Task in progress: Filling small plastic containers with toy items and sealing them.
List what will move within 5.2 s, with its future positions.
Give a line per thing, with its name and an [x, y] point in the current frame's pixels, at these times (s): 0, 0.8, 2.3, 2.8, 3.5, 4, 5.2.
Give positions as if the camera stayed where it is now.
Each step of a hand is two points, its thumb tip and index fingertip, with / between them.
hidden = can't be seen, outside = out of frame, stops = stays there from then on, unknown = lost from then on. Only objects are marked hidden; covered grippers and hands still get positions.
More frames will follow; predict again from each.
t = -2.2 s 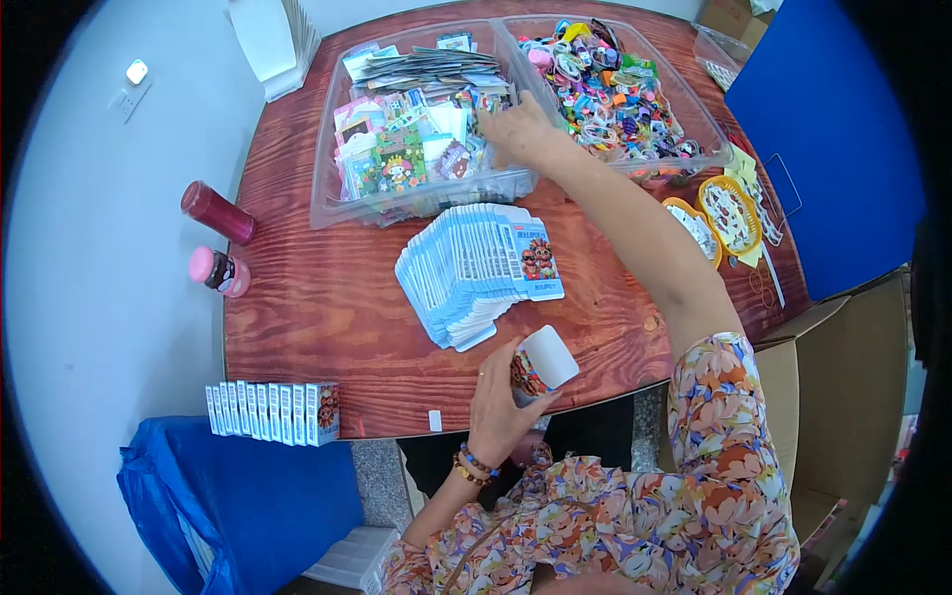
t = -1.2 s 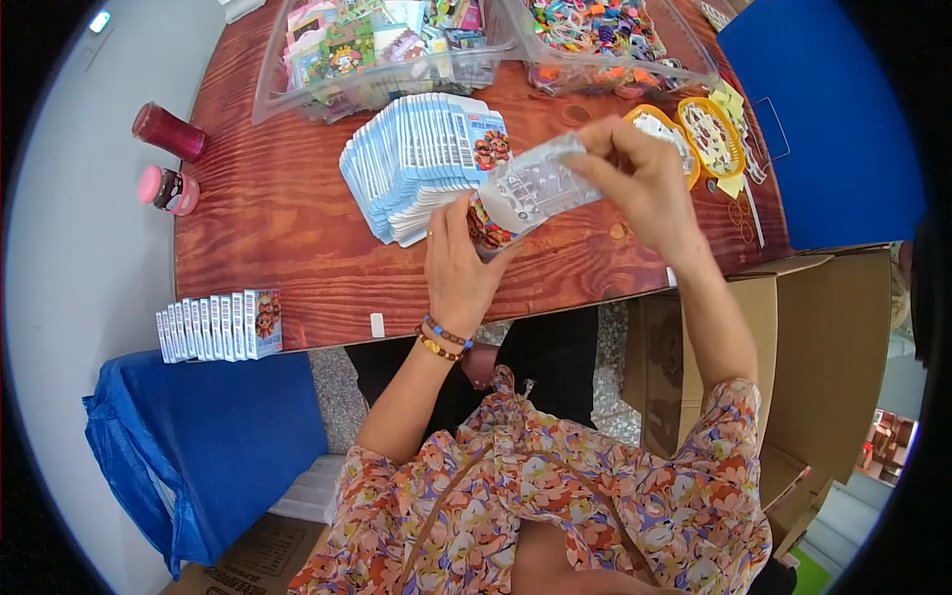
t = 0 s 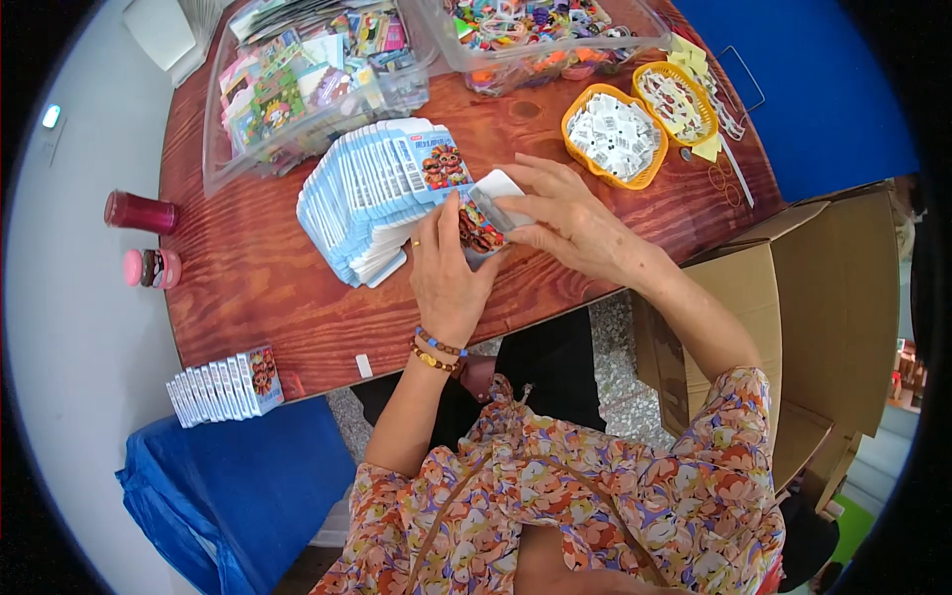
small blue cartoon-printed carton: [485, 220] [500, 299] [501, 297] [492, 245] [496, 272] [498, 263] [529, 278]
pink and white toy bracelet: hidden [502, 40] [514, 19] [529, 162] [521, 266] hidden hidden
left hand: [498, 252]/[452, 194] [513, 314]/[467, 255] [516, 317]/[469, 255] [508, 277]/[448, 224] [518, 294]/[459, 240] [523, 292]/[461, 238] [544, 301]/[499, 245]
right hand: [515, 241]/[494, 205] [528, 24]/[535, 20] [515, 11]/[513, 8] [521, 143]/[536, 147] [513, 252]/[510, 249] [533, 248]/[528, 232] [603, 115]/[607, 114]

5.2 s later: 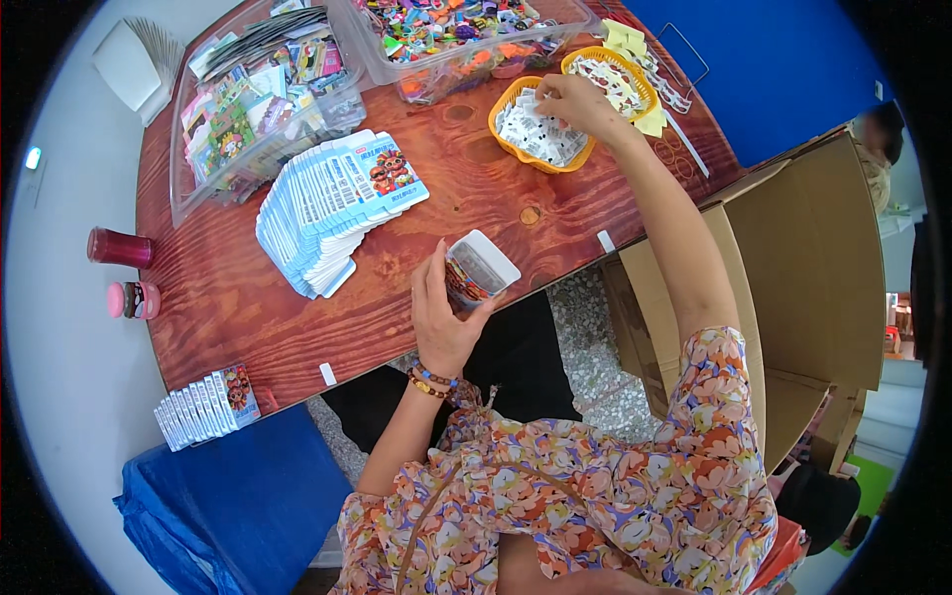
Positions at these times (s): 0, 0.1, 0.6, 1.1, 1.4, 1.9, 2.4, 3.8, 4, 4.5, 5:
small blue cartoon-printed carton: [476, 272] [479, 274] [476, 241] [460, 242] [454, 248] [440, 271] [450, 259] [446, 264] stops
left hand: [495, 294]/[441, 243] [495, 295]/[443, 244] [489, 269]/[436, 221] [484, 264]/[428, 217] [479, 270]/[424, 222] [472, 287]/[412, 245] [472, 278]/[408, 241] [430, 287]/[422, 265] [429, 284]/[423, 262] stops
right hand: [540, 107]/[544, 106] [540, 108]/[546, 105] [505, 175]/[501, 172] [483, 230]/[467, 221] [483, 227]/[461, 218] [595, 85]/[604, 82] [590, 71]/[590, 72] [473, 264]/[467, 241] [470, 267]/[462, 251] [477, 232]/[472, 230] [469, 251]/[452, 230]

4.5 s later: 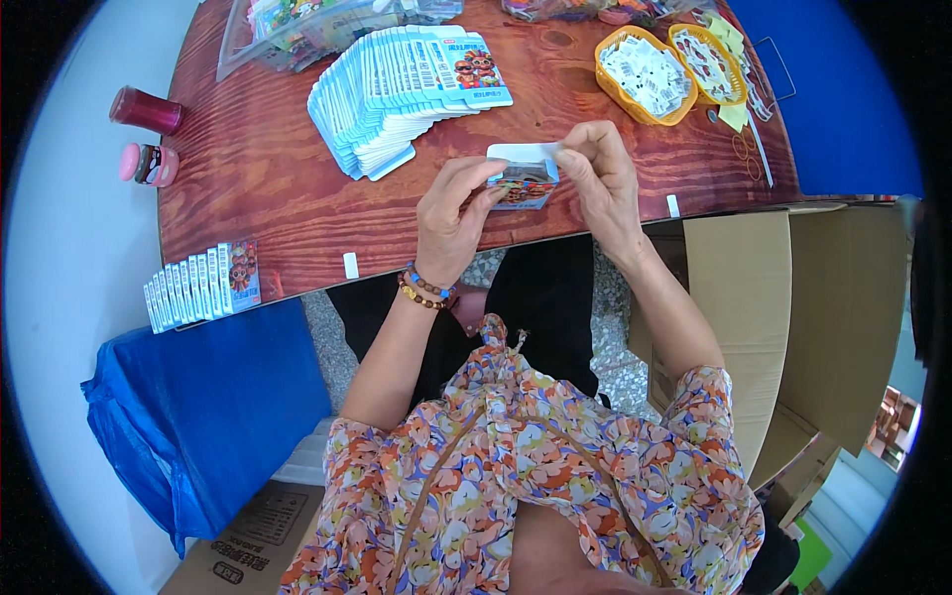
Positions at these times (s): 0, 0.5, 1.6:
left hand: [494, 192]/[502, 165] [492, 188]/[503, 163] [495, 194]/[474, 165]
right hand: [563, 152]/[557, 149] [553, 166]/[539, 141] [553, 179]/[528, 162]

